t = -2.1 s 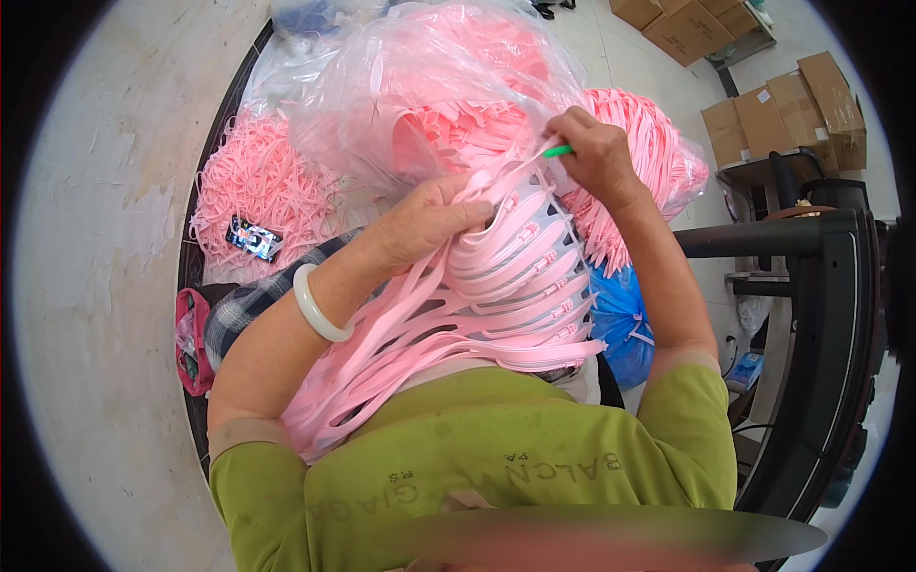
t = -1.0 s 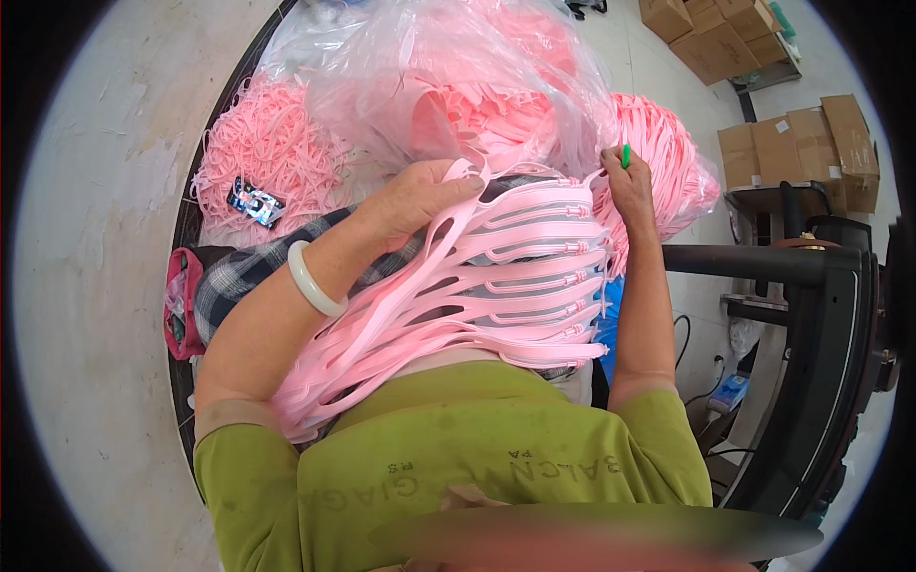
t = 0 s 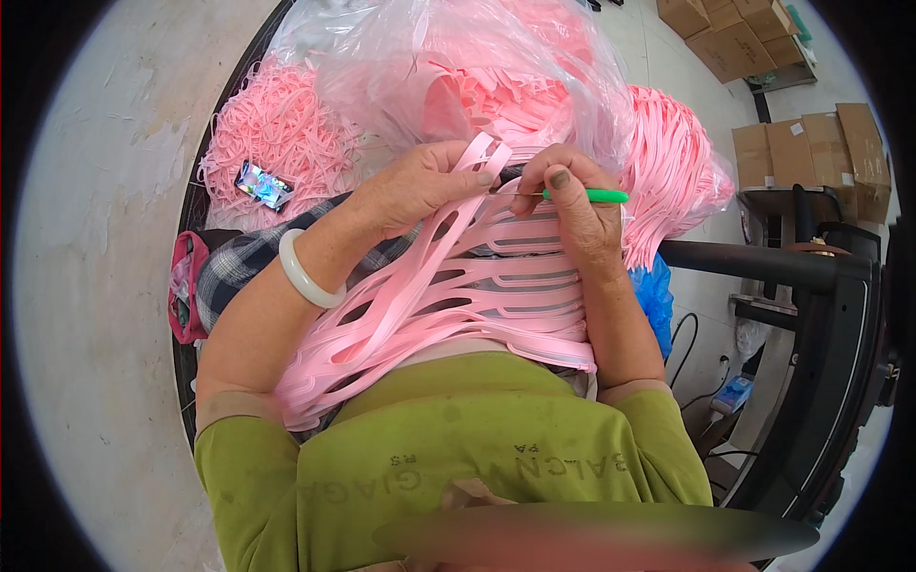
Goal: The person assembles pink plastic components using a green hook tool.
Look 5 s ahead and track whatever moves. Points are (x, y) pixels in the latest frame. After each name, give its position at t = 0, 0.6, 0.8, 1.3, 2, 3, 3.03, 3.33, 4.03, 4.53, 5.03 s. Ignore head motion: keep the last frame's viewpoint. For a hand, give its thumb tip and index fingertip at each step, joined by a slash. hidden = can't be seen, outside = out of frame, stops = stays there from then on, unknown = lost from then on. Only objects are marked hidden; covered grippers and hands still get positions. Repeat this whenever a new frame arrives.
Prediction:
green hook tool: (575, 194) (687, 186) (555, 168) (569, 147) (604, 166) (572, 180) (572, 180) (577, 182) (575, 195) (661, 163) (650, 148)
sheet of linked pink plastic strips: (451, 276) (449, 269) (457, 267) (466, 267) (450, 275) (439, 274) (440, 274) (442, 275) (440, 274) (471, 267) (479, 271)
left hand: (495, 175)/(504, 176) (476, 123)/(490, 129) (484, 124)/(500, 132) (523, 200)/(514, 195) (475, 205)/(472, 202) (469, 187)/(478, 171) (471, 185)/(481, 169) (477, 182)/(491, 167) (480, 180)/(492, 160) (510, 198)/(526, 181) (518, 231)/(519, 211)
right hand: (555, 166)/(531, 186) (645, 150)/(612, 165) (542, 160)/(547, 155) (564, 135)/(568, 125) (600, 126)/(556, 148) (534, 194)/(529, 176) (535, 193)/(530, 175) (540, 193)/(533, 176) (535, 198)/(532, 185) (639, 144)/(640, 137) (620, 140)/(620, 132)

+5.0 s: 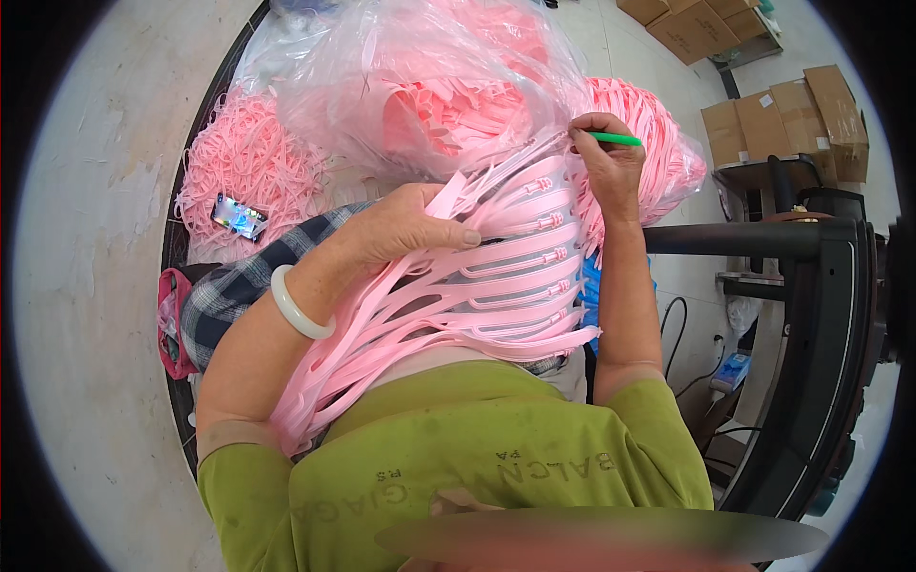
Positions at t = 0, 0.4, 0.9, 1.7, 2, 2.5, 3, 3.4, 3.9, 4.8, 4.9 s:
green hook tool: (608, 137) (603, 133) (648, 155) (537, 220) (589, 190) (499, 235) (682, 154) (623, 165) (565, 205) (532, 227) (545, 223)
sheet of linked pink plastic strips: (447, 282) (441, 280) (426, 279) (416, 288) (419, 285) (424, 289) (444, 278) (441, 279) (424, 289) (409, 294) (407, 292)
left hand: (478, 238)/(480, 218) (464, 243)/(458, 210) (451, 200)/(456, 198) (456, 197)/(462, 191) (464, 190)/(470, 188) (471, 188)/(484, 187) (470, 200)/(483, 196) (449, 183)/(464, 193) (456, 198)/(467, 189) (437, 159)/(448, 167) (432, 152)/(444, 164)
right hand: (577, 133)/(576, 126) (570, 136)/(568, 133) (613, 147)/(606, 142) (489, 220)/(488, 219) (558, 190)/(545, 203) (489, 215)/(490, 196) (661, 137)/(655, 138) (606, 156)/(595, 163) (510, 189)/(496, 193) (481, 224)/(480, 237) (493, 220)/(489, 236)

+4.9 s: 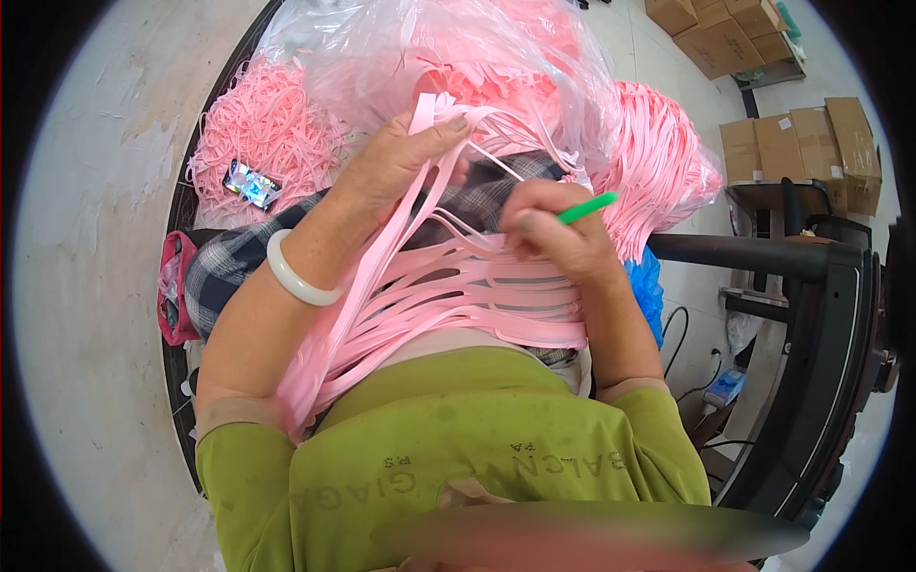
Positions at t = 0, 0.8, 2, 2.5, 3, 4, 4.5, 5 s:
green hook tool: (578, 212) (613, 139) (596, 179) (592, 210) (663, 147) (579, 206) (678, 188) (609, 217)
sheet of linked pink plastic strips: (432, 267) (459, 262) (441, 271) (447, 270) (469, 264) (463, 266) (456, 264) (444, 270)
left hand: (473, 129)/(481, 142) (505, 202)/(497, 189) (492, 208)/(487, 197) (503, 212)/(500, 204) (523, 219)/(531, 195) (514, 208)/(510, 202) (505, 200)/(509, 194) (507, 198)/(511, 192)
right hand: (528, 203)/(520, 219) (596, 136)/(601, 128) (550, 157)/(522, 167) (540, 179)/(535, 174) (634, 125)/(623, 134) (568, 205)/(568, 197) (661, 161)/(618, 166) (576, 201)/(547, 202)

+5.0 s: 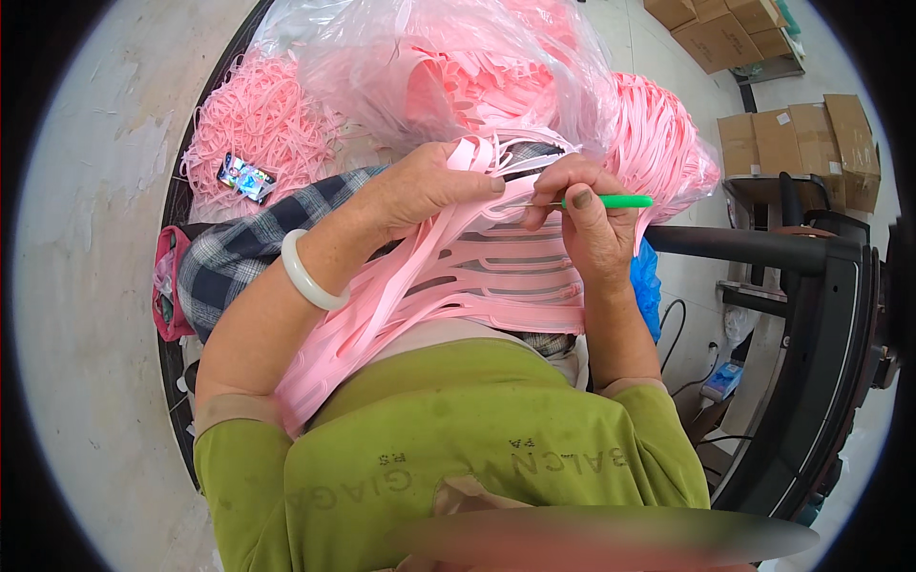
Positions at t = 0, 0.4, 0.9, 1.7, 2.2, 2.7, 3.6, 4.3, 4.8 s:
green hook tool: (604, 202) (597, 207) (607, 217) (650, 188) (594, 192) (635, 153) (586, 218) (589, 222) (589, 226)
sheet of linked pink plastic strips: (437, 257) (436, 257) (436, 257) (446, 254) (445, 255) (445, 252) (432, 271) stops
left hand: (500, 184)/(505, 179) (505, 186)/(506, 176) (504, 180)/(505, 172) (501, 168)/(500, 163) (506, 172)/(505, 173) (494, 176)/(499, 172) (489, 219)/(495, 201) (494, 221)/(497, 191) (490, 215)/(497, 185)
right hand: (570, 186)/(540, 187) (563, 191)/(537, 194) (559, 201)/(550, 198) (595, 170)/(608, 163) (576, 165)/(579, 172) (627, 143)/(618, 149) (548, 193)/(520, 198) (552, 195)/(525, 202) (554, 201)/(525, 204)

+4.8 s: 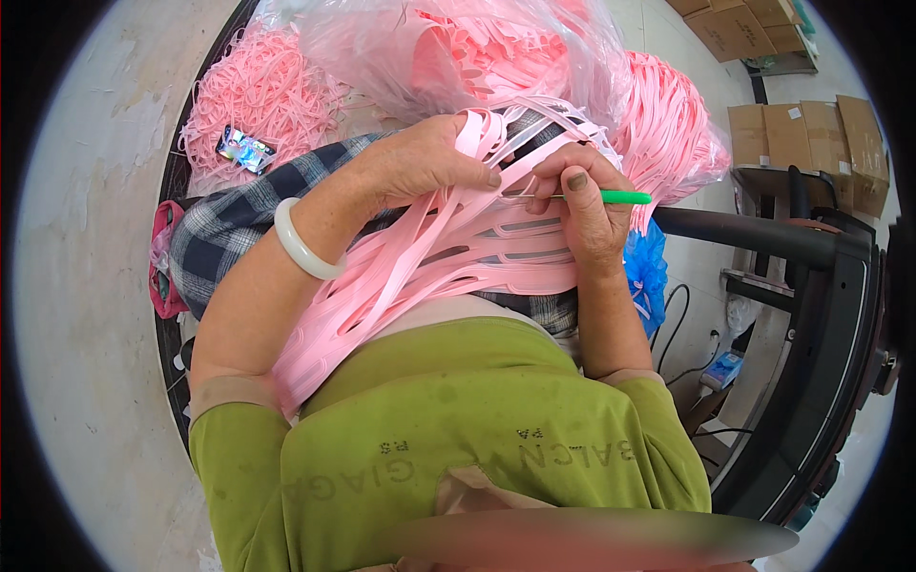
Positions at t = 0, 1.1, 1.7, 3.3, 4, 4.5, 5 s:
green hook tool: (605, 196) (548, 169) (589, 182) (692, 141) (583, 129) (589, 131) (679, 143)
sheet of linked pink plastic strips: (437, 243) (428, 234) (430, 250) (439, 228) (429, 230) (430, 231) (455, 224)
left hand: (500, 182)/(508, 152) (504, 128)/(499, 128) (540, 163)/(523, 149) (483, 180)/(477, 159) (491, 159)/(487, 135) (491, 159)/(486, 132) (518, 174)/(520, 149)
right hand: (570, 167)/(538, 171) (538, 164)/(542, 149) (566, 159)/(564, 145) (679, 106)/(648, 105) (539, 125)/(527, 119) (543, 129)/(533, 127) (639, 110)/(643, 105)

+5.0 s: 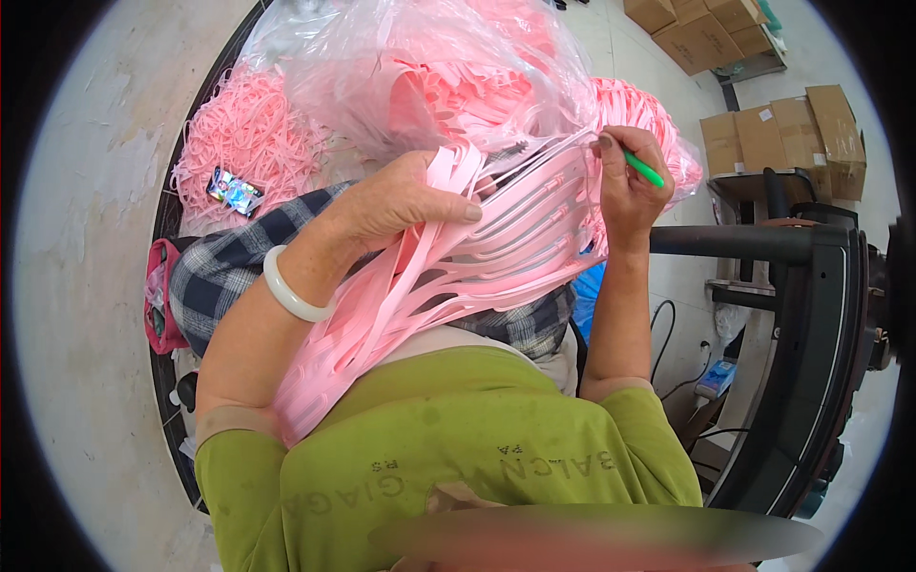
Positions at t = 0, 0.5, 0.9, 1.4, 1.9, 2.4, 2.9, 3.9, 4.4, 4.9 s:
green hook tool: (640, 166) (658, 158) (544, 206) (566, 181) (557, 201) (598, 213) (503, 235) (561, 195) (554, 197) (542, 219)
sheet of linked pink plastic strips: (432, 262) (430, 263) (413, 271) (413, 270) (410, 274) (420, 264) (425, 273) (405, 277) stops
left hand: (485, 212)/(488, 188) (483, 192)/(488, 191) (469, 172)/(462, 179) (474, 191)/(478, 190) (474, 194)/(479, 189) (485, 183)/(489, 179) (478, 185)/(485, 186) (467, 167)/(469, 171) (464, 167)/(469, 168) (463, 175)/(449, 168)
right hand: (600, 139)/(603, 134) (618, 152)/(608, 144) (521, 210)/(522, 197) (552, 161)/(517, 174) (527, 190)/(506, 195) (553, 203)/(556, 191) (481, 216)/(489, 197) (560, 162)/(529, 170) (532, 167)/(509, 176) (499, 192)/(490, 200)

